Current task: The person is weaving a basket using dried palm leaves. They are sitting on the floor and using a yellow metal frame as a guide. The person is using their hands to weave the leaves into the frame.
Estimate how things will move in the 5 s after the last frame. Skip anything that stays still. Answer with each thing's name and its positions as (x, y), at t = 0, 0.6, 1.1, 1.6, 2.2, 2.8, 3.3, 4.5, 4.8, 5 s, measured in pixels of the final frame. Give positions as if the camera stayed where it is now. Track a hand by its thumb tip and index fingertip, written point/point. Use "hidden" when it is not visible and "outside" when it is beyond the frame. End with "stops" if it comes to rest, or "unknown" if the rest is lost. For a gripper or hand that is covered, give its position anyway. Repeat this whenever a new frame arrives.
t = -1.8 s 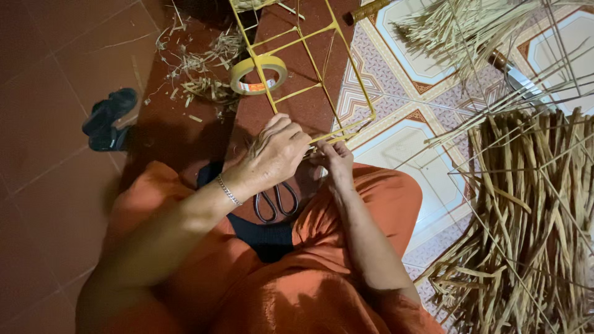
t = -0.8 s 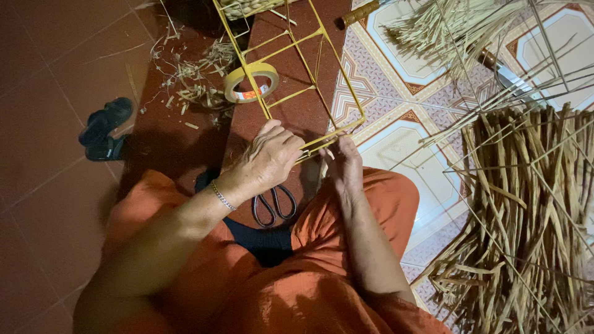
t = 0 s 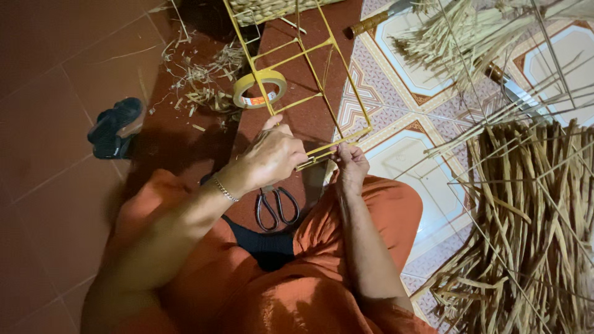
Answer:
yellow metal wire frame: (297, 72) (298, 68) (309, 62) (308, 57) (305, 56) (290, 53) (289, 51) (287, 55) (286, 54) (297, 58)
black-handled scissors: (275, 199) (275, 199) (275, 199) (275, 199) (275, 199) (263, 179) (274, 179) (244, 109) (241, 100) (247, 102)
left hand: (302, 154)/(298, 162) (305, 155)/(295, 159) (262, 72)/(254, 51) (283, 72)/(280, 63) (289, 74)/(279, 80) (279, 70)/(274, 71) (275, 68)/(273, 71) (282, 67)/(280, 70) (282, 67)/(279, 71) (282, 71)/(280, 76)
right hand: (344, 144)/(342, 149) (348, 140)/(340, 155) (351, 140)/(348, 150) (362, 137)/(369, 126) (328, 168)/(332, 165) (251, 202)/(260, 178) (292, 187)/(291, 172) (293, 92)/(308, 124) (290, 83)/(307, 112) (286, 94)/(309, 117)

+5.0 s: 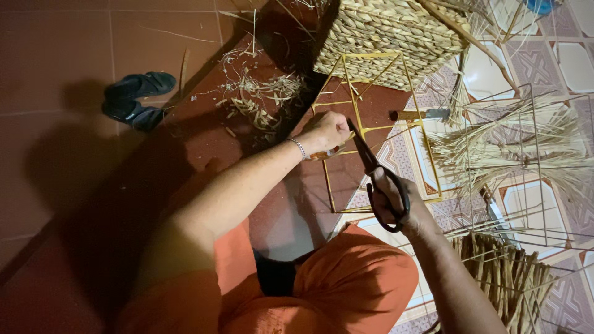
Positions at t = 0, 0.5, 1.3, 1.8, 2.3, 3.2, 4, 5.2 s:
yellow metal wire frame: (374, 132) (374, 132) (374, 132) (374, 132) (374, 132) (374, 132) (382, 152) (378, 150)
roll of yellow tape: (323, 148) (291, 149) (289, 191) (300, 211) (314, 236) (296, 220) stops
black-handled scissors: (376, 174) (316, 205) (299, 245) stops
left hand: (344, 135)/(340, 137) (320, 141)/(311, 141) (313, 180)/(310, 185) (306, 215)/(322, 206) (312, 240)/(317, 231) (282, 212)/(280, 205) (338, 228)/(337, 218) (342, 227)/(343, 220)
right hand: (376, 169)/(376, 191) (307, 214)/(318, 197) (327, 206)/(334, 188) (322, 219)/(323, 221) (315, 235)/(308, 246) (316, 240)/(309, 244) (345, 241)/(345, 235) (360, 227)/(361, 221)

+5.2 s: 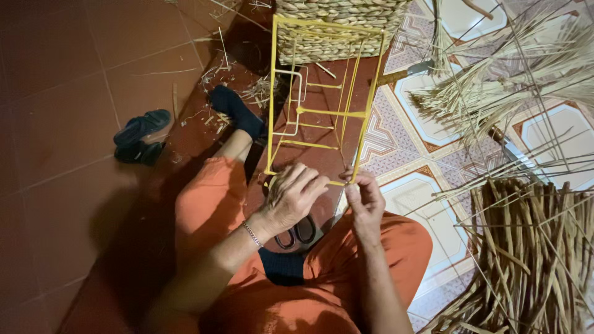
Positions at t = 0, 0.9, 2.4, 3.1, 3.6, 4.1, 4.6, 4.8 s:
yellow metal wire frame: (320, 104) (288, 88) (325, 116) (335, 123) (339, 126) (338, 126) (331, 126) (332, 125)
left hand: (324, 189)/(322, 182) (316, 163)/(309, 148) (221, 110)/(222, 113) (262, 144)/(258, 139) (305, 170)/(305, 165) (307, 173)/(310, 172) (307, 163)/(310, 163) (312, 160)/(310, 156)
right hand: (349, 186)/(349, 181) (296, 193)/(297, 183) (391, 178)/(376, 179) (392, 179)/(377, 182) (387, 182)/(372, 185) (389, 183)/(372, 187) stops

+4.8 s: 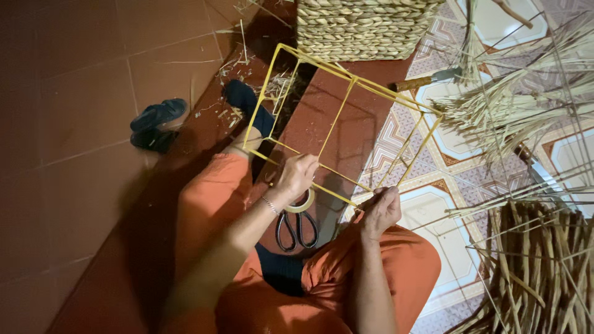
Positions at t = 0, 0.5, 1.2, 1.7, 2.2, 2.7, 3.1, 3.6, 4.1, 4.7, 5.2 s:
yellow metal wire frame: (338, 128) (329, 135) (326, 137) (324, 138) (321, 138) (320, 137) (328, 121) (322, 122) (314, 117) (320, 118) (321, 120)
left hand: (320, 161)/(318, 157) (321, 150)/(325, 147) (324, 118)/(335, 119) (317, 99)/(326, 107) (331, 111)/(314, 105) (364, 101)/(362, 102) (360, 114)/(358, 113) (363, 103)/(359, 101) (382, 137)/(386, 136) (389, 130)/(388, 134) (383, 136)/(388, 149)
right hand: (394, 191)/(377, 197) (397, 190)/(376, 198) (394, 195)/(374, 204) (393, 197)/(373, 206) (387, 197)/(370, 207) (385, 198)/(367, 206) (398, 190)/(393, 180) (366, 185)/(381, 175) (365, 186)/(367, 177) (361, 185)/(362, 179) (355, 187)/(357, 183)

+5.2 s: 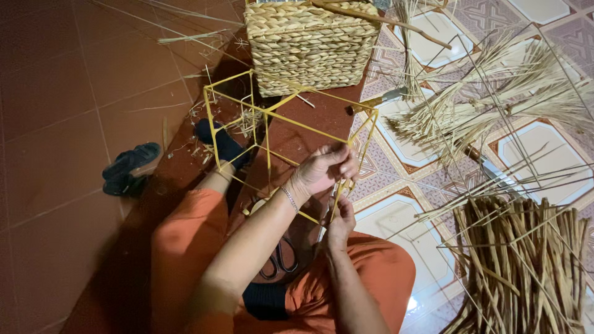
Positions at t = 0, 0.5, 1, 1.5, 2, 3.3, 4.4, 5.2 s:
yellow metal wire frame: (290, 141) (298, 137) (298, 136) (291, 138) (313, 131) (331, 140) (343, 133) (345, 130)
left hand: (343, 148)/(349, 159) (363, 164)/(369, 170) (356, 187)/(356, 186) (336, 184)/(340, 178) (303, 163)/(307, 158) (292, 143)/(294, 144) (291, 195)/(302, 202) (321, 210)/(324, 204)
right hand: (333, 199)/(335, 195) (338, 201)/(339, 199) (338, 202)/(339, 201) (345, 197)/(347, 196) (354, 200)/(335, 195) (377, 189)/(363, 194) (383, 190)/(367, 200) (380, 190)/(361, 188)

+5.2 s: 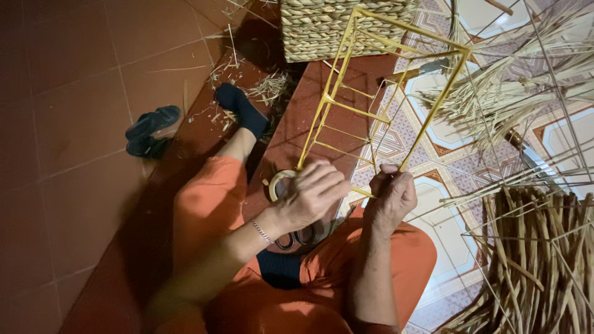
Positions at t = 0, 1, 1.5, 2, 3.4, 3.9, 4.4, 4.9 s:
yellow metal wire frame: (376, 107) (324, 100) (303, 112) (343, 113) (342, 127) stops
left hand: (341, 192)/(345, 186) (334, 199)/(329, 197) (263, 132)/(248, 151) (270, 116)/(269, 134) (330, 150)/(327, 155) (335, 157)/(327, 163) (335, 161)/(334, 160) (363, 159)/(350, 168)
right hand: (408, 175)/(385, 172) (405, 168)/(394, 156) (384, 160)/(380, 158) (427, 170)/(417, 171) (413, 170)/(408, 163) stops

